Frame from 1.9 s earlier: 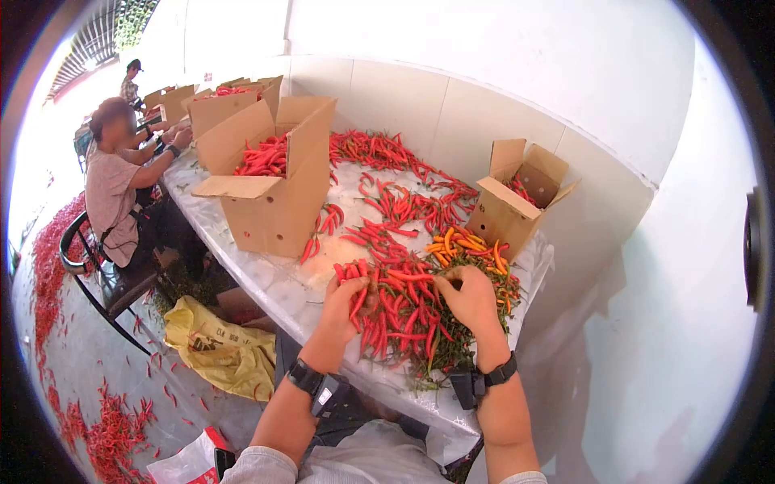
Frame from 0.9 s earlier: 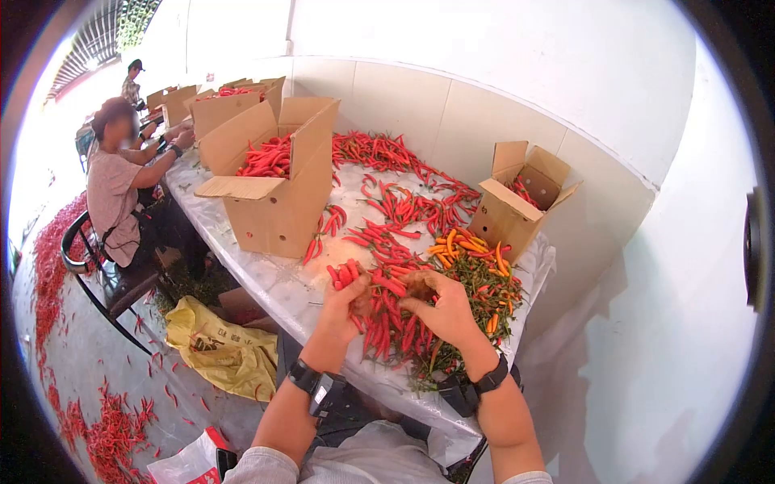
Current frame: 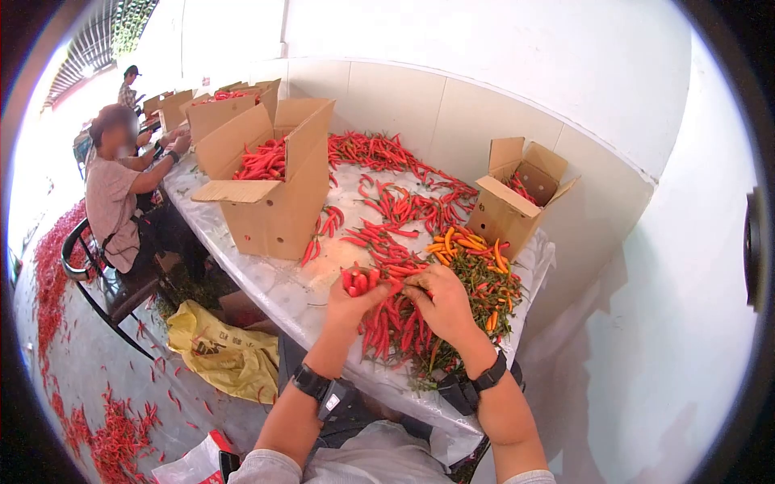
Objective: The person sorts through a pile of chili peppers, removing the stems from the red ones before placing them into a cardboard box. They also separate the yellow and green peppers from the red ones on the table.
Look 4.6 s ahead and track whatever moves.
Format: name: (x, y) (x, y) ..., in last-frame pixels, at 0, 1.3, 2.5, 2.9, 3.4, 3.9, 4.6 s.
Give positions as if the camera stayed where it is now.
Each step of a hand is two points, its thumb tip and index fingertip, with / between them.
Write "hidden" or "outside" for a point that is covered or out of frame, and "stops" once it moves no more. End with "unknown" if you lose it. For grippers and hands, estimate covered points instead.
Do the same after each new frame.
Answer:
bunch of red chili peppers: (358, 282) (182, 292) (336, 292) (342, 272) (358, 274) (355, 279) (389, 295)
red chili pepper: hidden hidden hidden hidden (392, 266) (396, 293) hidden
left hand: (383, 284)/(373, 275) (196, 278)/(182, 282) (348, 300)/(334, 289) (366, 281)/(358, 272) (381, 276)/(374, 269) (376, 276)/(367, 270) (406, 307)/(402, 288)
right hand: (410, 291)/(411, 281) (455, 271)/(460, 260) (404, 309)/(410, 302) (398, 295)/(404, 283) (410, 280)/(413, 275) (422, 278)/(427, 279) (415, 275)/(410, 285)

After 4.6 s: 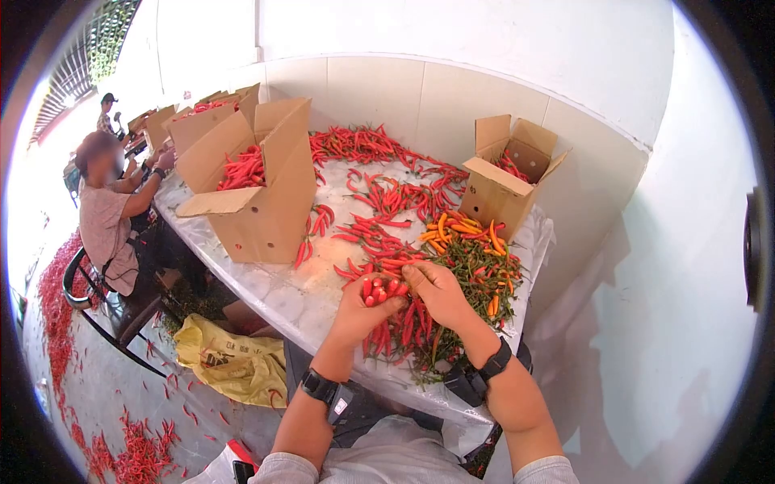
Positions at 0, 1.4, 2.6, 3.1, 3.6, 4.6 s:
bunch of red chili peppers: (383, 290) (354, 280) (377, 288) (379, 290) (375, 289) (347, 284)
left hand: (401, 301)/(395, 282) (372, 279)/(373, 278) (396, 301)/(389, 277) (397, 304)/(391, 282) (389, 298)/(384, 278) (373, 284)/(359, 272)
right hand: (406, 268)/(403, 278) (421, 260)/(422, 255) (402, 279)/(406, 278) (403, 275)/(405, 279) (443, 250)/(442, 251) (399, 287)/(405, 283)

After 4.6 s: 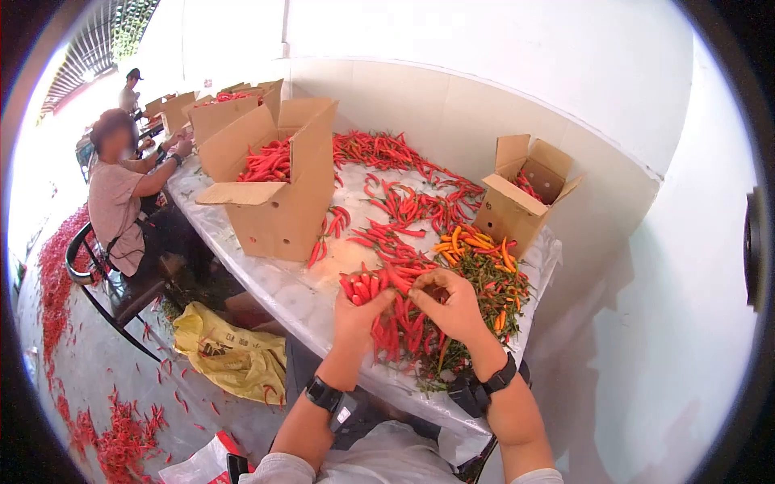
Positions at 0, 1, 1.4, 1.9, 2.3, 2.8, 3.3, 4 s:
bunch of red chili peppers: (363, 287) (318, 291) (313, 310) (286, 302) (178, 292) (261, 294) (366, 282) (376, 291)
left hand: (390, 289)/(376, 276) (340, 282)/(327, 272) (340, 324)/(327, 298) (319, 306)/(299, 286) (191, 283)/(175, 288) (283, 285)/(265, 281) (391, 288)/(380, 273) (402, 305)/(393, 292)
right hand: (415, 294)/(420, 291) (376, 355)/(371, 343) (376, 323)/(373, 312) (397, 302)/(399, 295) (411, 290)/(417, 285) (409, 292)/(418, 286) (403, 300)/(410, 294) (405, 296)/(414, 295)

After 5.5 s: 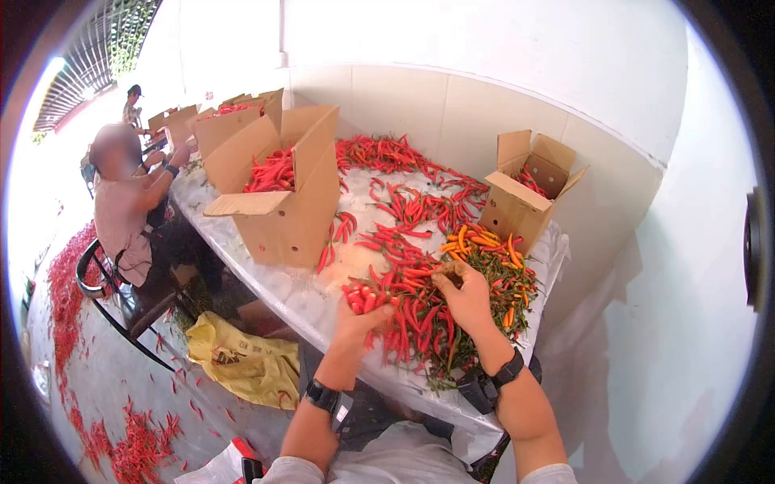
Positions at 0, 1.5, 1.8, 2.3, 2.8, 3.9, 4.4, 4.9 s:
bunch of red chili peppers: (363, 299) (249, 139) hidden hidden hidden hidden hidden hidden
red chili pepper: hidden hidden (449, 268) (424, 277) hidden hidden hidden hidden
left hand: (389, 305)/(375, 291) (265, 144)/(248, 135) (268, 151)/(251, 143) (426, 283)/(427, 274) (434, 294)/(428, 283) (404, 271)/(406, 265) (393, 264)/(401, 267) (419, 281)/(422, 276)
right hand: (438, 278)/(440, 274) (441, 283)/(444, 275) (454, 259)/(447, 261) (435, 276)/(437, 281) (436, 278)/(442, 275) (461, 277)/(477, 271) (442, 286)/(449, 284) (437, 275)/(438, 273)

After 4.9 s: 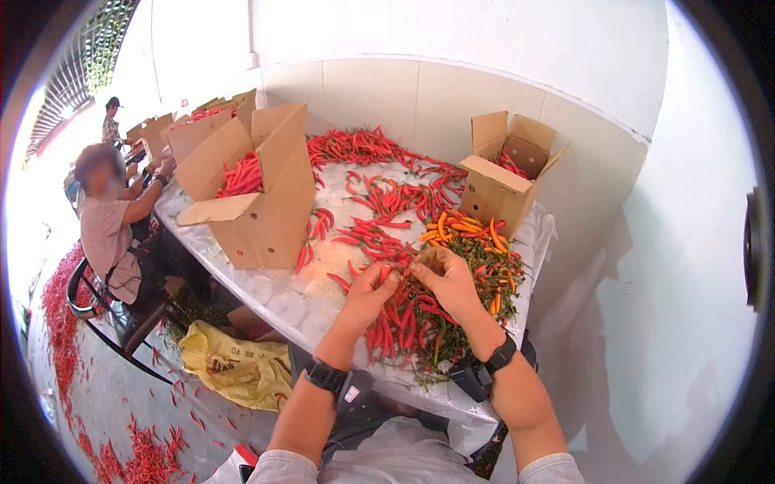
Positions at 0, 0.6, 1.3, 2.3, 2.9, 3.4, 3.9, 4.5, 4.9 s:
small bunch of red chili peppers: (385, 276) (378, 280) (378, 285) (166, 300) (158, 294) (291, 361) (235, 343) (389, 276) (387, 279)
left hand: (396, 275)/(400, 269) (402, 281)/(401, 269) (401, 285)/(403, 275) (149, 288)/(145, 281) (161, 288)/(152, 287) (279, 344)/(283, 342) (219, 324)/(218, 320) (398, 272)/(404, 270) (397, 278)/(402, 269)
right hand: (414, 266)/(416, 265) (411, 269)/(416, 268) (412, 267)/(409, 271) (405, 288)/(409, 275) (407, 296)/(406, 289) (407, 298)/(408, 289) (438, 262)/(438, 253) (428, 259)/(429, 253) (406, 274)/(418, 276)

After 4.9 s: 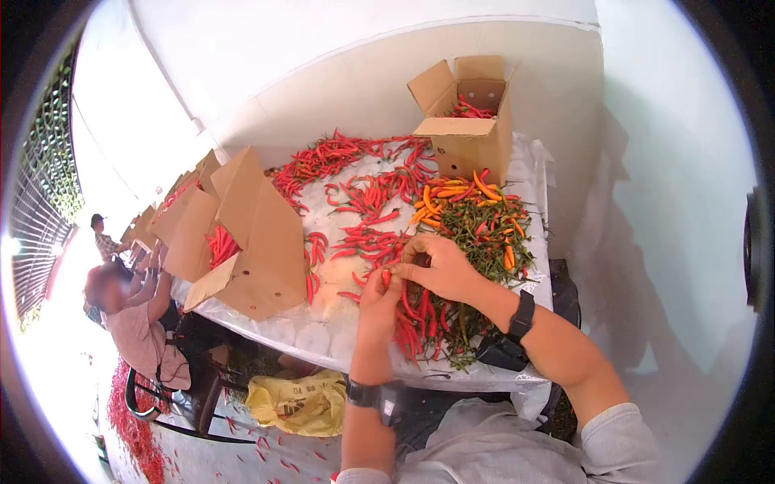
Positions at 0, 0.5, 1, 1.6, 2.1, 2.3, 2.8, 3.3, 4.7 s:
small bunch of red chili peppers: (386, 280) (386, 284) (368, 293) (361, 289) (368, 289) (364, 288) (372, 289) (381, 292) (347, 300)
long red chili pepper: hidden hidden hidden hidden hidden hidden (406, 290) (408, 270) (577, 58)
left hand: (395, 275)/(398, 263) (398, 278)/(399, 268) (350, 273)/(358, 266) (366, 274)/(367, 273) (386, 276)/(385, 273) (379, 275)/(379, 273) (389, 277)/(391, 273) (403, 282)/(403, 273) (318, 286)/(337, 281)
right hand: (397, 270)/(410, 266) (398, 264)/(402, 269) (430, 256)/(427, 239) (417, 268)/(417, 261) (426, 279)/(418, 267) (443, 299)/(438, 285) (414, 284)/(411, 270) (412, 255)/(416, 248) (589, 137)/(603, 115)

